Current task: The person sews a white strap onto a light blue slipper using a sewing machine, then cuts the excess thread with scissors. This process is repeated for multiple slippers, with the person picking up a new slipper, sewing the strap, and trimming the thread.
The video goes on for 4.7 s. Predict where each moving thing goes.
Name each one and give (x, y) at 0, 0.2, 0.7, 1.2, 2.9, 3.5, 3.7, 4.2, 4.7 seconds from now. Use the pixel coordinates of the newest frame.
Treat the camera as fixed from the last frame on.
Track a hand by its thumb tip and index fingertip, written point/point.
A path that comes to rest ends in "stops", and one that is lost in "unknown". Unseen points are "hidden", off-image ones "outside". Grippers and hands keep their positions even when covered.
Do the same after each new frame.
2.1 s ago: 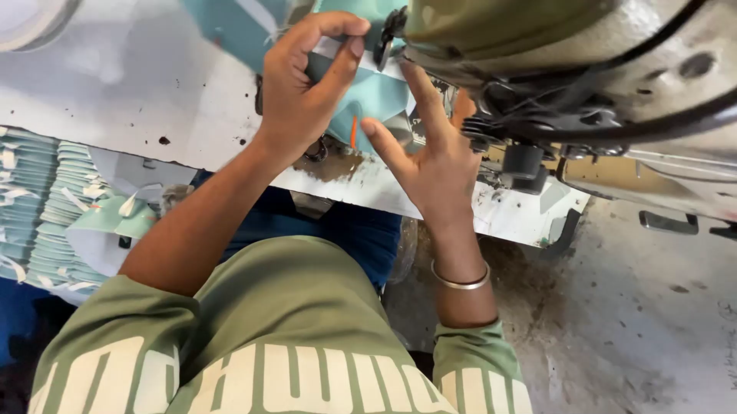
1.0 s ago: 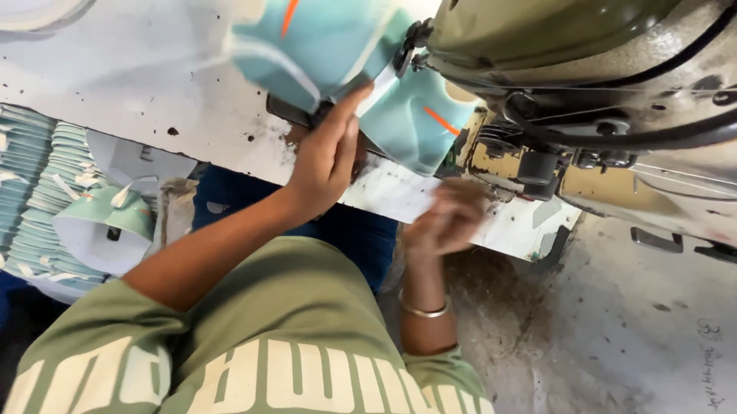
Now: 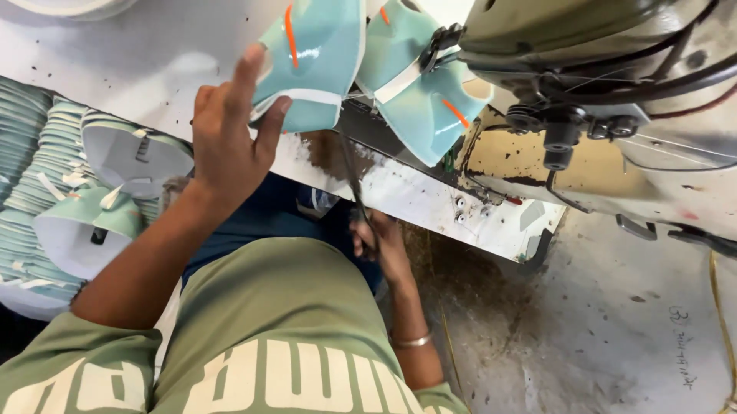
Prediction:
light blue slipper upper with white strap: (418, 86) (418, 86) (418, 86) (426, 82) (403, 28) stops
light blue slipper upper with white strap: hidden hidden hidden hidden hidden (255, 126) (290, 127) (280, 113) (277, 112)
black-handled metal scissors: (357, 193) (365, 177) (334, 131) (356, 152) (303, 109) (322, 19) stops
left hand: (286, 102)/(244, 58) (284, 119)/(293, 83) (315, 63)/outside (383, 92)/(400, 70) unknown
right hand: (353, 220)/(357, 230) (369, 238)/(359, 215) (339, 173)/(355, 158) (426, 148)/(429, 115) (318, 149)/(330, 128) (294, 201)/(297, 179) (305, 208)/(308, 199) (320, 226)/(312, 209) (313, 216)/(307, 208)

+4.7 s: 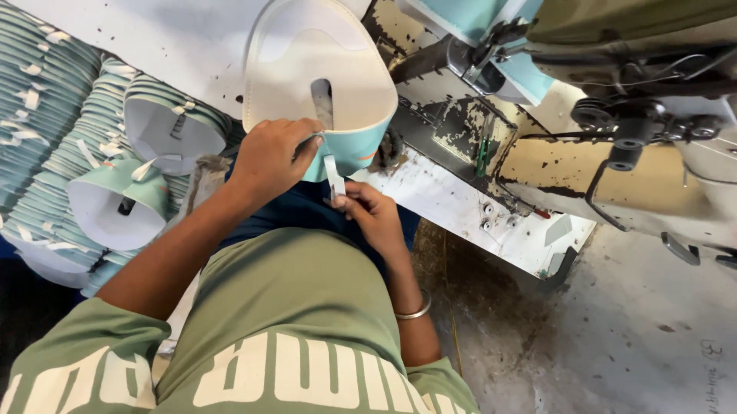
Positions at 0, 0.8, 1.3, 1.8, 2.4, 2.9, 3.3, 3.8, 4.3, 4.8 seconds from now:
light blue slipper upper with white strap: (319, 90) (325, 107) (332, 148) (419, 271) (465, 110) (462, 80) (440, 69) (454, 55) (453, 56) (438, 63)
left hand: (318, 141)/(318, 131) (337, 172)/(333, 165) (339, 183)/(335, 172) (426, 252)/(434, 236) (489, 69)/(490, 39) (480, 51)/(488, 9) (514, 163)/(519, 143) (436, 57)/outside (434, 91)/(470, 37) (434, 80)/(457, 53)
right hand: (341, 200)/(336, 193) (343, 180)/(334, 184) (382, 216)/(416, 181) (435, 252)/(455, 252) (492, 85)/(514, 92) (507, 50)/(513, 35) (497, 61)/(518, 35) (527, 77)/(541, 70) (445, 146)/(456, 102) (396, 137)/(435, 112)

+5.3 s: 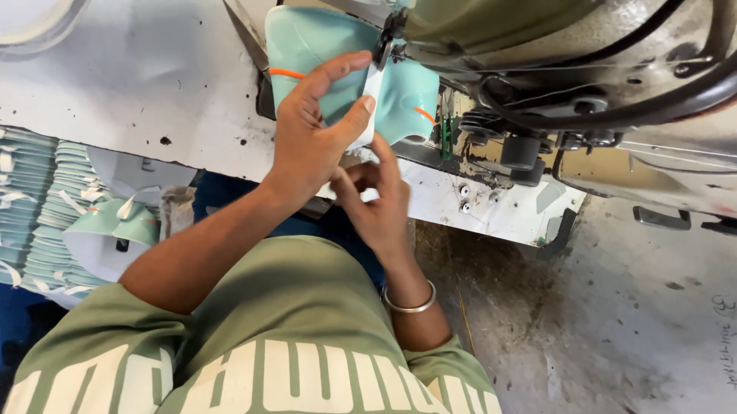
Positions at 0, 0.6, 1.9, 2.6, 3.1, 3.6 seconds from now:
light blue slipper upper with white strap: (351, 78) (358, 68) (388, 67) (384, 78) (375, 80) (386, 72)
black-handled metal scissors: (248, 37) (248, 37) (248, 37) hidden hidden (286, 135)
left hand: (368, 103)/(365, 61) (377, 86)/(375, 36) (378, 44)/(383, 30) (375, 39)/(381, 21) (361, 44)/(371, 21) (274, 151)/(254, 139)
right hand: (341, 171)/(378, 129) (409, 116)/(427, 88) (627, 217)/(630, 191) (396, 89)/(431, 55) (392, 90)/(424, 50) (295, 146)/(309, 131)

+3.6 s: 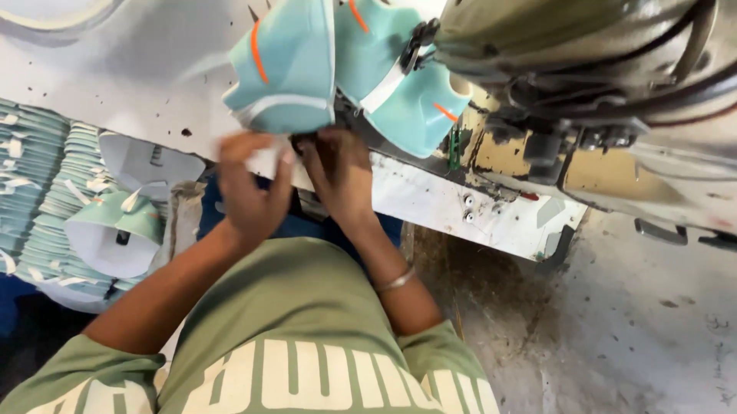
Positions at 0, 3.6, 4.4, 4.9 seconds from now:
black-handled metal scissors: (302, 140) (338, 151) stops
left hand: (290, 154)/(274, 141) (275, 131)/(276, 121) (268, 127)/(272, 116) (266, 127)/(269, 116)

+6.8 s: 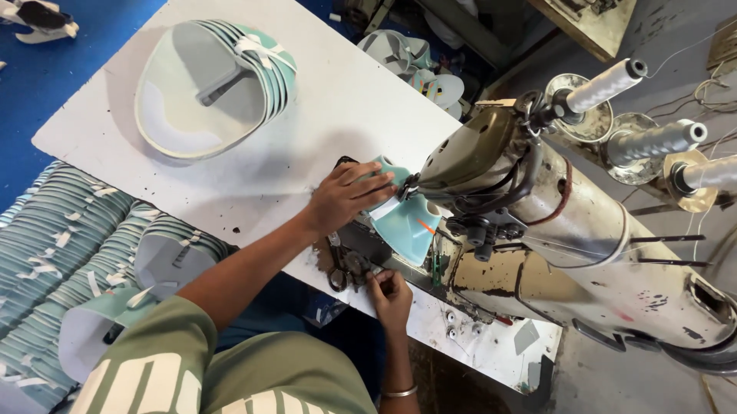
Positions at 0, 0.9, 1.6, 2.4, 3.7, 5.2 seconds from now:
light blue slipper upper with white strap: (401, 213) (398, 185) (397, 169) stops
light blue slipper upper with white strap: (205, 92) (205, 92) (205, 92) (194, 91) (296, 218) (293, 238)
black-handled metal scissors: (341, 259) (341, 259) (341, 259) (329, 210) (319, 163) (319, 163)
left hand: (373, 197)/(393, 187) (377, 191)/(387, 181) (380, 176)/(391, 166) (240, 60)/(232, 60) (290, 257)/(290, 249) (297, 266)/(295, 257)
right hand: (371, 275)/(378, 280) (408, 229)/(411, 201) (413, 221)/(420, 201) (324, 223)/(340, 213) (314, 294)/(305, 289) (321, 297)/(337, 274)

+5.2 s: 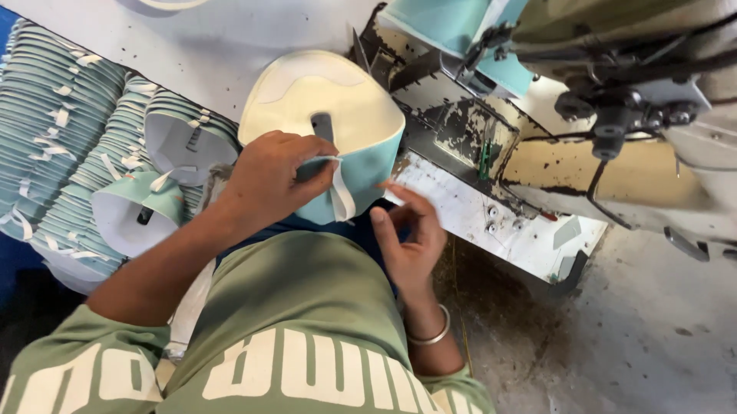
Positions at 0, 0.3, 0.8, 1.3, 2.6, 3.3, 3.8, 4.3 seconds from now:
light blue slipper upper with white strap: (326, 132) (355, 224) (439, 211) (466, 67) (472, 33) (452, 53) (456, 51) (462, 42)
left hand: (333, 170)/(330, 159) (359, 221)/(366, 197) (428, 187)/(437, 167) (451, 60)/(453, 31) (426, 89)/(434, 39) (413, 82)/(437, 53) (439, 81)/(439, 57) (435, 79)/(438, 59)
right hand: (366, 211)/(385, 182) (368, 221)/(399, 206) (446, 186)/(453, 188) (465, 73)/(470, 67) (456, 125)/(474, 104) (385, 144)/(427, 110) (386, 151)/(428, 109) (472, 130)/(513, 110)

